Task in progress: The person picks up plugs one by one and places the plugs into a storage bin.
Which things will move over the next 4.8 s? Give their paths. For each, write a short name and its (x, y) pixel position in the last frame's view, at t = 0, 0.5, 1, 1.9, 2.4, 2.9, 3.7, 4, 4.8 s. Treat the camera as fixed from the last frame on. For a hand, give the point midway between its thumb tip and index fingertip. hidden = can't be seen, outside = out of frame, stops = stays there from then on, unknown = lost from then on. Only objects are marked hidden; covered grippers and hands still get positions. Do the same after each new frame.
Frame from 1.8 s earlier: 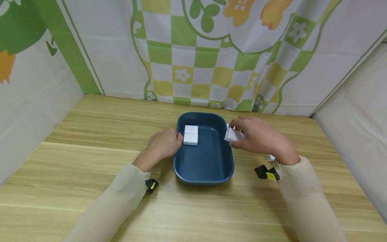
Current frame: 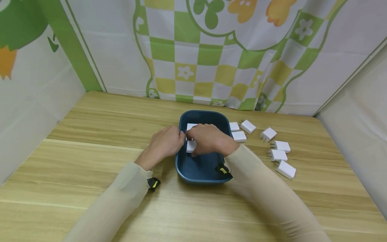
right hand: (185, 147) (186, 152) (186, 153) (186, 150) (187, 147) (191, 144) (203, 135) (210, 134) (234, 129)

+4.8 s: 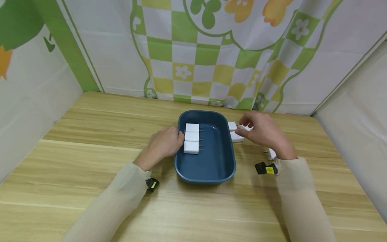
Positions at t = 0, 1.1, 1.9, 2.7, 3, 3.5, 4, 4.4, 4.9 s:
white plug adapter: (237, 136) (237, 136) (238, 136) (243, 126) (241, 126) (221, 127) (201, 136) (195, 146) (192, 152)
right hand: (231, 129) (228, 136) (229, 138) (235, 128) (232, 127) (213, 128) (194, 136) (190, 147) (187, 152)

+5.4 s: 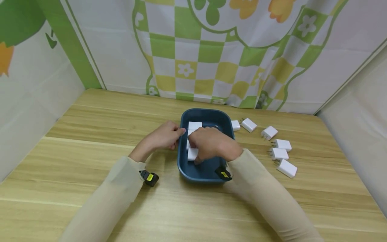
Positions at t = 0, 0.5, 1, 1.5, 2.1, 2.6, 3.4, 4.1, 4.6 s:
right hand: (189, 155) (187, 156) (187, 155) (187, 156) (188, 154) (189, 146) (204, 135) (227, 118) (229, 120)

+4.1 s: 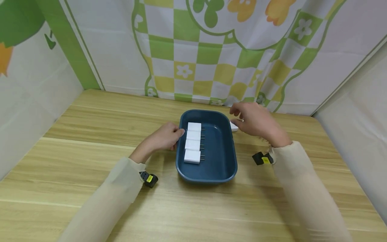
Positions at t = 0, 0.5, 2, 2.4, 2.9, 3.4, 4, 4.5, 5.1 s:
white plug adapter: (234, 126) (234, 126) (232, 126) (232, 126) (233, 125) (235, 122) (237, 116) (233, 113) (216, 123)
right hand: (225, 119) (228, 121) (222, 126) (224, 127) (224, 127) (228, 123) (231, 116) (225, 114) (207, 124)

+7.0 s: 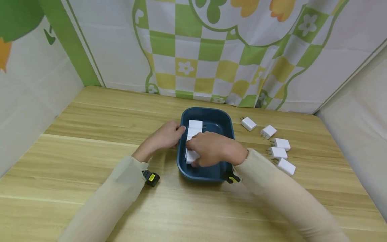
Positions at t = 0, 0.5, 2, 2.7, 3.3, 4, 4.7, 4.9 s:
white plug adapter: (192, 157) (191, 163) (188, 166) (188, 166) (189, 166) (193, 167) stops
right hand: (186, 158) (187, 164) (185, 162) (186, 163) (186, 163) (198, 155) (216, 149) (225, 147)

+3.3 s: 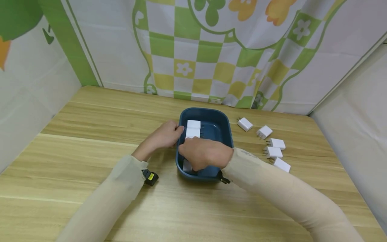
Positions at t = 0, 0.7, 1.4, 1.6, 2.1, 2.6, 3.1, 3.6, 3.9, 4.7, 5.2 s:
right hand: (185, 162) (197, 154) (214, 148) (223, 146) (252, 139) (257, 146) (266, 157) (269, 161) (271, 164) (271, 168) (271, 169)

